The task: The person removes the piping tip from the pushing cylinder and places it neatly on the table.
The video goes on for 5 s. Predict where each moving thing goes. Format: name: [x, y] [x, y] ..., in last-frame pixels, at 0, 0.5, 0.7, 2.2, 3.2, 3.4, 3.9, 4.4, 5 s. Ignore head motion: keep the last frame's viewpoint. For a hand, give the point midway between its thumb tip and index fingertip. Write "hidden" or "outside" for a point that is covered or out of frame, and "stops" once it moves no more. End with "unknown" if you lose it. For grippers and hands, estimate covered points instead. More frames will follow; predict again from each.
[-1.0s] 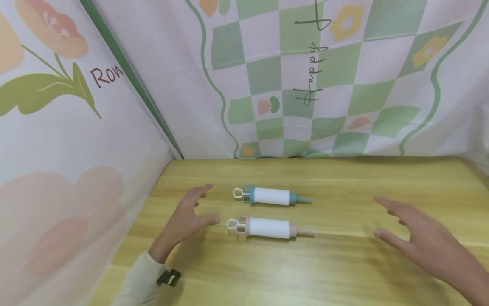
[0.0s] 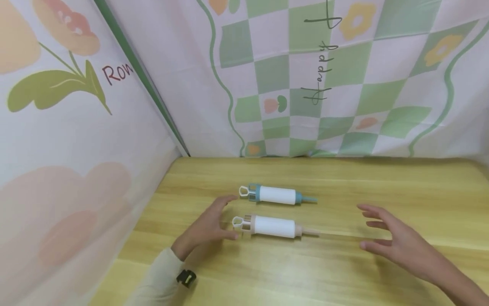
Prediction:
left hand: [247, 216] [253, 217] [254, 219] [263, 221] [266, 221] [265, 222] [264, 221] [265, 224] [268, 223]
right hand: [369, 223] [358, 227] [355, 231] [326, 226] [314, 225] [312, 227] [306, 227] [306, 228] [311, 225]

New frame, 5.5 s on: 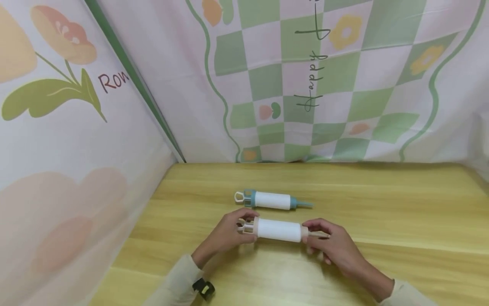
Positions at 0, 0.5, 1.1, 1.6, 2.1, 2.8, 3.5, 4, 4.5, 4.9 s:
white piping cylinder with pink plunger end: [274, 229] [281, 230] [286, 229] [287, 228] [289, 228] [289, 228] [289, 228] [286, 229] [288, 228] [284, 222]
long pink piping tip: [318, 236] [329, 238] [336, 238] [339, 237] [342, 234] [343, 233] [342, 232] [338, 234] [340, 232] [338, 224]
pink screw collar ring: [304, 234] [314, 236] [321, 234] [324, 233] [325, 233] [326, 232] [327, 231] [322, 232] [324, 230] [321, 224]
left hand: [268, 227] [274, 227] [277, 225] [279, 224] [280, 225] [280, 226] [281, 226] [277, 224] [280, 223] [276, 220]
right hand: [313, 231] [322, 232] [330, 230] [334, 227] [336, 228] [335, 229] [336, 229] [331, 230] [333, 229] [333, 223]

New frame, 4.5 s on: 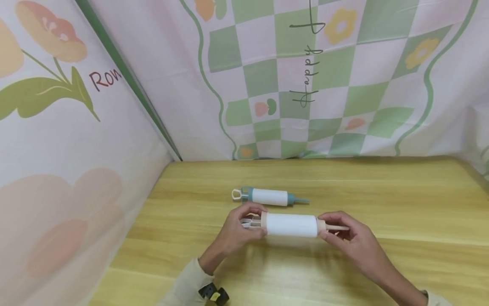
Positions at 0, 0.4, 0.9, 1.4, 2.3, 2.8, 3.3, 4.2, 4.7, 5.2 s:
right hand: [330, 225] [329, 219] [333, 215] [327, 221] [330, 215] [327, 222] [325, 220] [329, 220] stops

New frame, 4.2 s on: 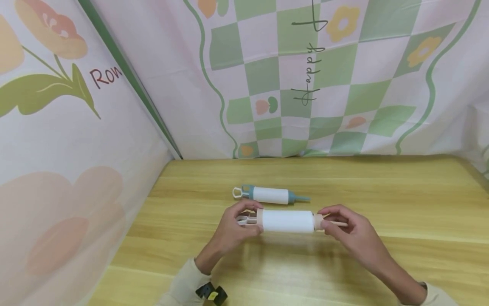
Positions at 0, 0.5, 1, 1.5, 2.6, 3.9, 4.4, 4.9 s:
white piping cylinder with pink plunger end: [280, 221] [280, 220] [281, 221] [279, 221] [279, 219] [266, 222] [260, 225] [260, 229]
long pink piping tip: [337, 224] [334, 222] [334, 224] [333, 223] [339, 223] [352, 225] [358, 224] [361, 226]
pink screw collar ring: [319, 222] [317, 221] [318, 223] [316, 222] [326, 219] [341, 221] [348, 221] [350, 221]
left hand: [272, 218] [271, 218] [272, 218] [270, 218] [270, 217] [258, 221] [253, 225] [255, 228]
right hand: [330, 218] [331, 218] [331, 216] [327, 219] [336, 219] [351, 223] [358, 223] [360, 224]

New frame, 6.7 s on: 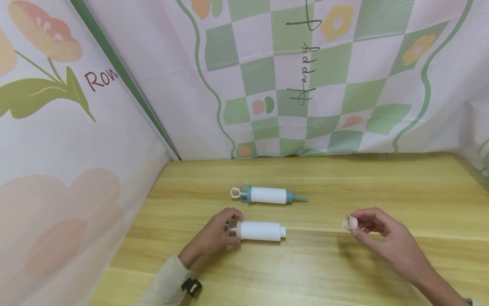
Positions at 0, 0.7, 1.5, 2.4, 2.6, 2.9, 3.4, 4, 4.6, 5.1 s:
long pink piping tip: [361, 226] [358, 225] [353, 224] [345, 223] [345, 223] [345, 225] stops
pink screw collar ring: [350, 223] [347, 221] [342, 220] [334, 218] [333, 218] [334, 220] [333, 222] [334, 223] [333, 223] [330, 220]
left hand: [252, 231] [258, 223] [289, 209] [324, 217] [332, 218] [338, 220] [340, 222] [342, 223] [341, 223] [337, 220]
right hand: [361, 224] [359, 223] [354, 221] [346, 219] [345, 219] [346, 221] [346, 222] [346, 224] [346, 223] [353, 226]

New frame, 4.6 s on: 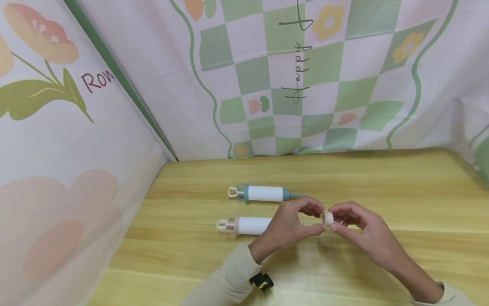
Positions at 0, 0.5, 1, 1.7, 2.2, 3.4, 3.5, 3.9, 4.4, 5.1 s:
long pink piping tip: [338, 223] [336, 221] [335, 219] [333, 217] [330, 218] [318, 216] [318, 216] [318, 216] [319, 218] [322, 218]
right hand: [340, 219] [347, 221] [351, 222] [349, 218] [345, 218] [343, 215] [342, 216] [338, 216] [339, 217] [345, 218]

